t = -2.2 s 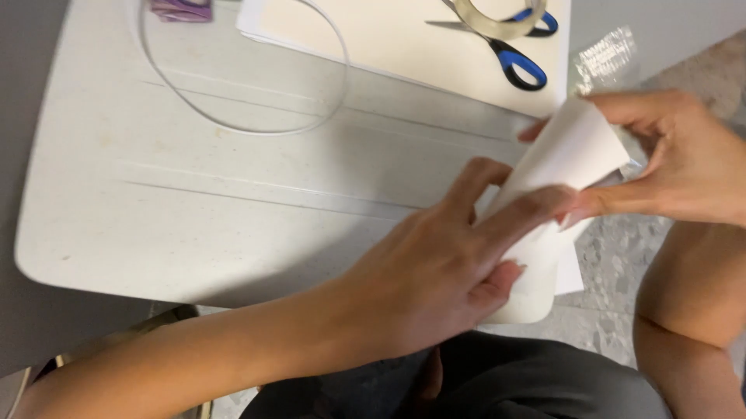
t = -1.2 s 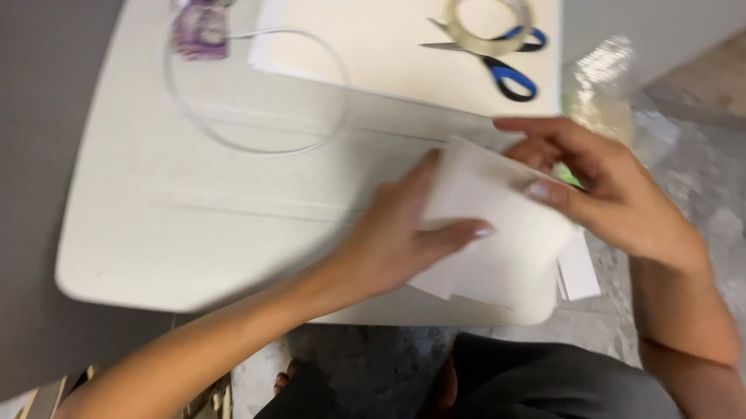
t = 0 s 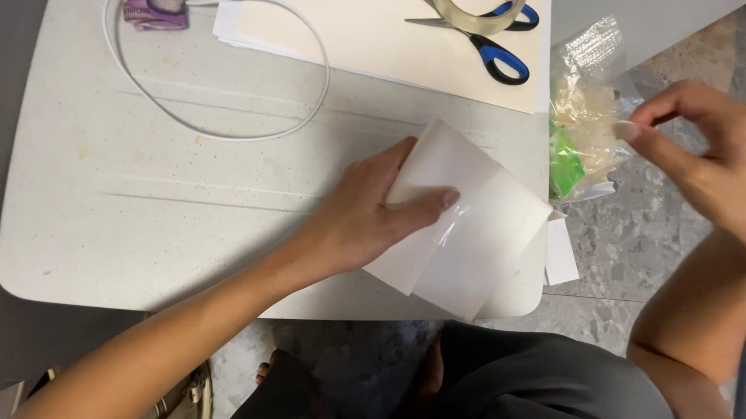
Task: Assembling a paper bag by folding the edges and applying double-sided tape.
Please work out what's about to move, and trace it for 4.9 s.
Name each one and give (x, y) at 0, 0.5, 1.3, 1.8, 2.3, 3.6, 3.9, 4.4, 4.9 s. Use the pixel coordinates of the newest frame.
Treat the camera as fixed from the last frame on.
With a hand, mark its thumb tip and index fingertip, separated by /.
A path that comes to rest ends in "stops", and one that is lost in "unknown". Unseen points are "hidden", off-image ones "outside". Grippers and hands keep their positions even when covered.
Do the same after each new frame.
white folded paper bag: (459, 221) (448, 258) (449, 255) (456, 256) (465, 257) (547, 248) (557, 254) (588, 276) (577, 273)
left hand: (451, 194)/(447, 180) (468, 226)/(426, 246) (471, 228)/(422, 247) (472, 231)/(424, 249) (481, 241)/(435, 253) (536, 278)/(537, 219) (564, 293)/(547, 233) (572, 364)/(557, 241) (575, 357)/(566, 242)
right hand: (617, 132)/(623, 135) (520, 237)/(535, 232) (504, 239)/(528, 230) (504, 235)/(534, 227) (511, 242)/(535, 229) (586, 255)/(650, 235) (599, 244)/(631, 246) (613, 294)/(623, 267) (608, 325)/(618, 266)

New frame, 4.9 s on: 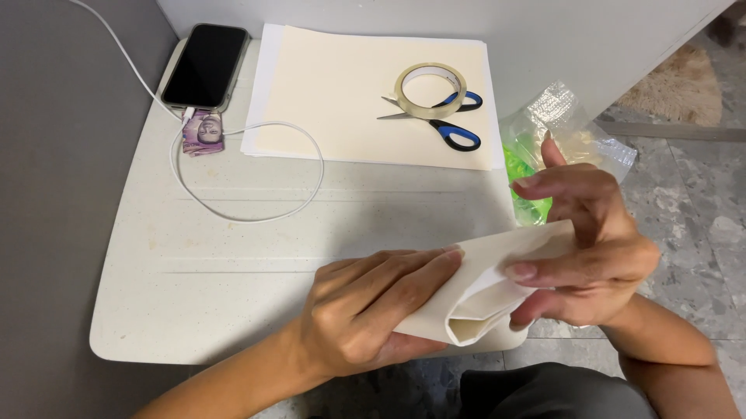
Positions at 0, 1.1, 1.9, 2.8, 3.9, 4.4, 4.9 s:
white folded paper bag: (480, 283) (433, 210) (401, 186) (403, 223) (413, 228) (429, 230) (439, 247)
left hand: (467, 336)/(453, 259) (398, 231)/(388, 171) (376, 195)/(366, 178) (388, 216)/(375, 211) (397, 226)/(385, 212) (406, 260)/(396, 214) (406, 277)/(407, 226)
right hand: (525, 324)/(522, 277) (468, 191)/(464, 158) (525, 203)/(521, 200) (487, 234)/(497, 226) (474, 225)/(492, 215) (490, 240)/(501, 213) (550, 283)/(476, 220)

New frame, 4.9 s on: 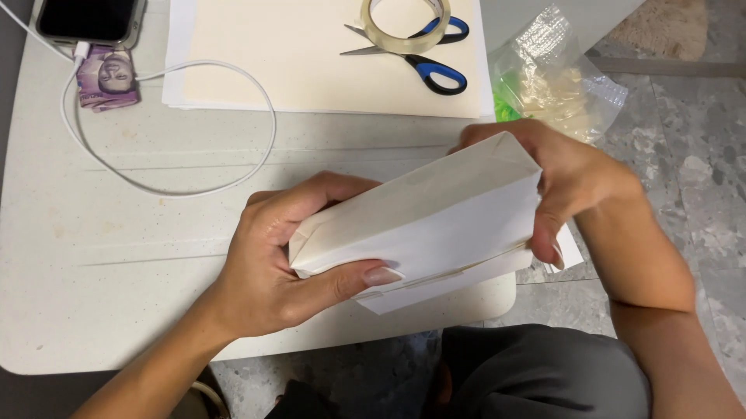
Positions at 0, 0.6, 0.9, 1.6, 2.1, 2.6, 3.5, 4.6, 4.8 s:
white folded paper bag: (425, 223) (405, 179) (447, 239) (455, 246) (427, 208) (419, 146) (386, 122) (411, 158) (412, 159)
left hand: (386, 269)/(384, 200) (372, 242)/(338, 168) (406, 290)/(378, 213) (423, 297)/(394, 223) (407, 271)/(361, 206) (390, 226)/(340, 136) (364, 193)/(321, 191) (394, 223)/(373, 168) (394, 223)/(374, 166)
right hand: (558, 261)/(468, 183) (547, 169)/(557, 150) (586, 214)/(581, 194) (595, 224)/(592, 216) (548, 201)/(548, 131) (480, 147)/(481, 90) (513, 172)/(507, 172) (475, 174)/(488, 184) (475, 173)/(489, 185)

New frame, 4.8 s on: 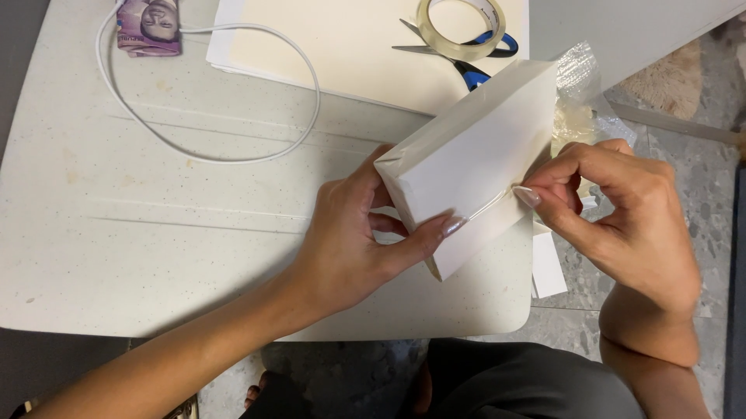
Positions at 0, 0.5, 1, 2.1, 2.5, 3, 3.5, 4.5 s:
white folded paper bag: (470, 165) (471, 169) (471, 169) (496, 157) (519, 176) (532, 189) (538, 206) (467, 136)
left hand: (452, 226)/(432, 166) (452, 226)/(436, 165) (452, 225)/(432, 165) (461, 246)/(444, 182) (445, 248)/(450, 189) (445, 252)/(454, 190) (465, 264)/(462, 197) (421, 201)/(402, 188)
right hand: (525, 189)/(540, 204) (527, 192)/(538, 204) (530, 193)/(546, 208) (507, 183)/(535, 187) (559, 153)/(568, 169) (574, 154)/(609, 198) (578, 157)/(605, 198) (598, 139)/(614, 66)

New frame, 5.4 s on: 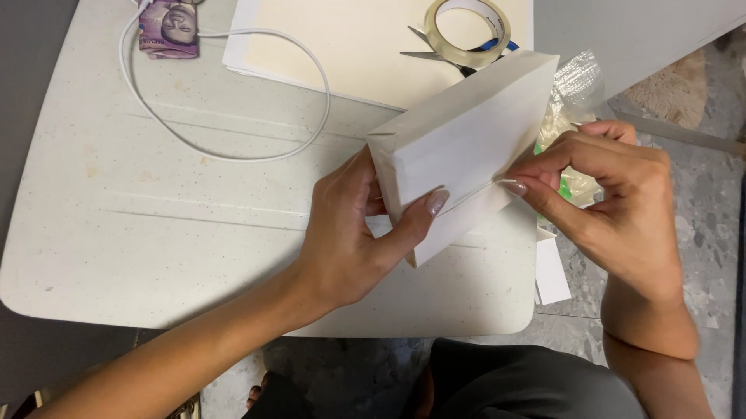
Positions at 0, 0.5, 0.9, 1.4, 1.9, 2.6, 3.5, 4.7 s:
white folded paper bag: (462, 151) (461, 152) (468, 139) (477, 141) (491, 144) (468, 148) (456, 144) (454, 201)
roll of clear tape: (466, 30) (466, 30) (466, 30) (466, 30) (466, 30) (466, 30) (466, 30) (496, 21)
left hand: (439, 200)/(426, 162) (438, 199)/(426, 160) (451, 217)/(433, 164) (457, 234)/(438, 165) (459, 251)/(438, 167) (446, 224)/(432, 164) (442, 208)/(433, 153) (414, 164)/(405, 98)
right hand: (509, 179)/(523, 187) (504, 177)/(524, 191) (499, 169)/(514, 177) (494, 148)/(511, 152) (513, 129)/(534, 139) (522, 151)/(513, 99) (543, 127)/(534, 145) (505, 77)/(505, 61)

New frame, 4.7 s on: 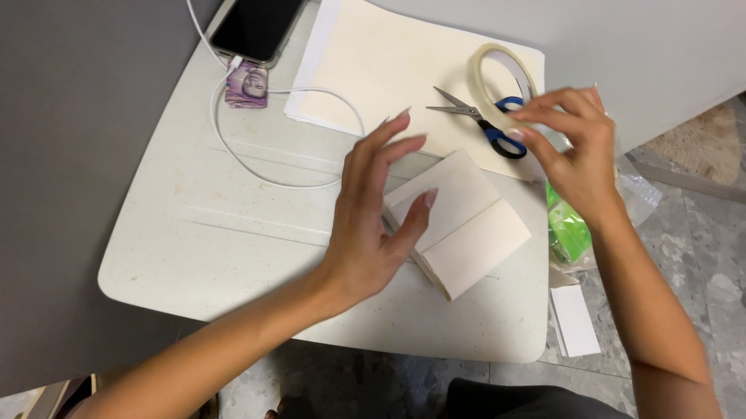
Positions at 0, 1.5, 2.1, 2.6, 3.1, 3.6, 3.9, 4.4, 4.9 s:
roll of clear tape: (502, 87) (463, 235) (408, 198) (364, 168) (367, 165) (373, 170) stops
blue and black scissors: (477, 114) (477, 114) (477, 114) (492, 117) (499, 119) (464, 121) (460, 122) stops
left hand: (429, 193)/(423, 143) (443, 172)/(450, 164) (429, 68)/(427, 76) (363, 114)/(405, 82) (360, 113)/(399, 82) (372, 115)/(406, 92) (372, 117)/(411, 99) (385, 137)/(410, 93) (395, 126)/(408, 86)
right hand: (510, 130)/(510, 118) (459, 306)/(455, 270) (518, 137)/(523, 97) (523, 139)/(527, 139) (537, 157)/(539, 125) (502, 162)/(507, 122) (502, 155)/(510, 125) (506, 150)/(510, 123) (503, 163)/(508, 129)

